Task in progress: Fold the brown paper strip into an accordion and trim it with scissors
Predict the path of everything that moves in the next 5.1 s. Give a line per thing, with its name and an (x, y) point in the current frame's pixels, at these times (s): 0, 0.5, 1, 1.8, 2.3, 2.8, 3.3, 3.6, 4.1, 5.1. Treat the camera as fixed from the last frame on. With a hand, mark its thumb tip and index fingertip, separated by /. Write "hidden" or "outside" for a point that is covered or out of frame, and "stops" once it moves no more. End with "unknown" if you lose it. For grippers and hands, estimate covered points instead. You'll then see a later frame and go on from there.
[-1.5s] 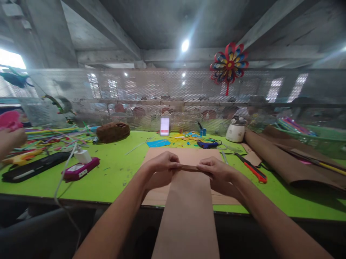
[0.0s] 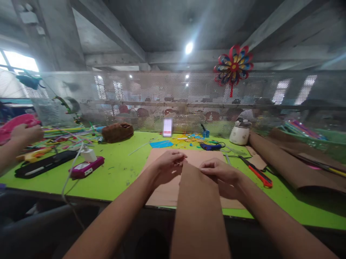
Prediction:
brown paper strip: (199, 209) (195, 216) (194, 217) (199, 216) (191, 218) (193, 217) (192, 219) (191, 217) (193, 210) (198, 209)
left hand: (185, 154)/(187, 159) (193, 173)/(191, 178) (190, 174)/(191, 173) (186, 173)/(189, 177) (186, 174)/(186, 176) (176, 174)/(187, 178) (183, 180)/(188, 179) (180, 177)/(186, 175) (191, 169)/(191, 175) (192, 168)/(190, 173)
right hand: (201, 172)/(201, 177) (195, 172)/(195, 176) (194, 175)/(192, 177) (203, 176)/(203, 181) (194, 176)/(194, 177) (198, 176)/(196, 178) (199, 182)/(194, 181) (201, 183)/(193, 181) (201, 181)/(192, 172) (197, 166)/(205, 171)

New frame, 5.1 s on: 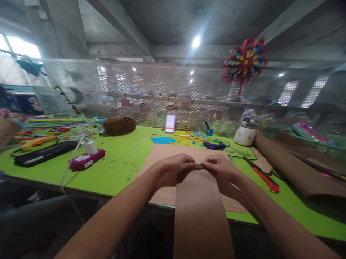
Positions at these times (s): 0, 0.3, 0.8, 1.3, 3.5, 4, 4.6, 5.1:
brown paper strip: (200, 209) (200, 211) (200, 211) (204, 209) (208, 191) (200, 200) (196, 211) (200, 213)
left hand: (196, 167)/(193, 171) (199, 167)/(196, 171) (198, 168)/(197, 172) (194, 166)/(187, 169) (195, 160)/(199, 162) (202, 171)/(204, 173) (198, 172)/(195, 175) (189, 174)/(191, 172)
right hand: (202, 165)/(210, 171) (202, 165)/(208, 171) (200, 168)/(204, 174) (202, 164)/(211, 170) (211, 157)/(205, 154) (208, 168)/(204, 169) (198, 172)/(201, 179) (200, 173)/(200, 175)

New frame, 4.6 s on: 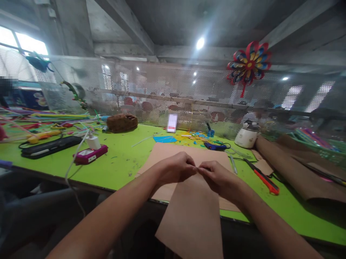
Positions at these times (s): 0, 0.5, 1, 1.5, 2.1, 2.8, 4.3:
brown paper strip: (195, 209) (198, 212) (197, 213) (201, 196) (198, 212) (200, 210) (192, 206)
left hand: (198, 170)/(195, 174) (189, 173)/(191, 171) (189, 172)/(192, 172) (184, 170)/(190, 172) (183, 173)/(187, 175) (199, 162)/(191, 169) (194, 173)/(193, 175)
right hand: (198, 171)/(201, 178) (200, 172)/(199, 174) (197, 172)/(197, 176) (204, 174)/(205, 178) (209, 178)/(210, 181) (212, 180)/(210, 182) (197, 172)/(199, 178)

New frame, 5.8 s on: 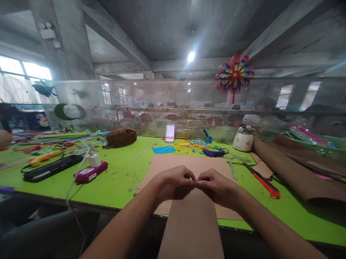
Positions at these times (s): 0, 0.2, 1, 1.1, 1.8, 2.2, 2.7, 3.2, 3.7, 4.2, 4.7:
brown paper strip: (192, 219) (193, 221) (191, 219) (191, 218) (198, 214) (197, 214) (209, 211) (201, 213) (196, 225) (199, 222) (198, 221)
left hand: (193, 184)/(195, 185) (195, 185)/(195, 186) (193, 181)/(188, 181) (193, 180)/(187, 181) (187, 174)/(184, 177) (188, 172)/(181, 176) (197, 175)/(194, 179) (192, 162)/(195, 165) (196, 185)/(194, 187) (192, 183)/(192, 183) (188, 182)/(191, 182)
right hand: (197, 187)/(198, 190) (197, 186)/(200, 190) (201, 182)/(206, 185) (201, 181)/(206, 184) (205, 174)/(214, 181) (205, 173)/(212, 180) (208, 177)/(200, 169) (206, 173)/(202, 176) (197, 183)/(198, 185) (197, 181)/(196, 185) (205, 183)/(207, 185)

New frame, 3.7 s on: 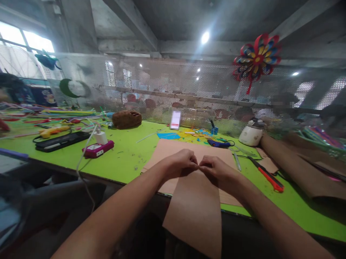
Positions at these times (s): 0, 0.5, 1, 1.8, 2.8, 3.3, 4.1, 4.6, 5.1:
brown paper strip: (196, 205) (199, 203) (197, 202) (198, 202) (195, 200) (196, 203) (202, 204) (203, 205) (200, 203)
left hand: (200, 170)/(197, 173) (194, 169)/(194, 168) (190, 168)/(193, 168) (195, 166)/(193, 166) (185, 164)/(188, 167) (188, 168)/(188, 170) (205, 165)/(199, 171) (201, 167)/(194, 171) (199, 166)/(195, 170)
right hand: (200, 169)/(200, 171) (200, 167)/(198, 171) (208, 170)/(209, 172) (203, 168)/(204, 169) (210, 170)/(209, 173) (209, 177)/(209, 178) (214, 174)/(212, 178) (211, 166)/(208, 163) (200, 164)/(206, 170)

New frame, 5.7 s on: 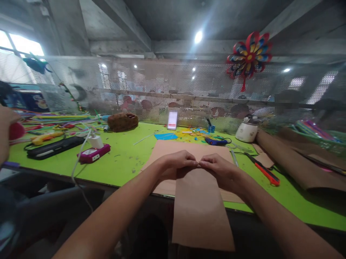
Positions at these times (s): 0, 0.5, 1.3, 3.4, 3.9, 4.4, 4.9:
brown paper strip: (199, 204) (199, 202) (199, 202) (244, 193) (198, 199) (198, 188) (197, 185)
left hand: (198, 166)/(193, 170) (197, 165)/(190, 169) (198, 167)/(191, 169) (197, 155)/(199, 158) (197, 168)/(197, 170) (192, 168)/(192, 168) (183, 167)/(191, 169)
right hand: (199, 165)/(206, 170) (201, 167)/(205, 171) (198, 167)/(204, 171) (206, 160)/(205, 164) (197, 168)/(197, 171) (200, 168)/(200, 169) (203, 168)/(203, 172)

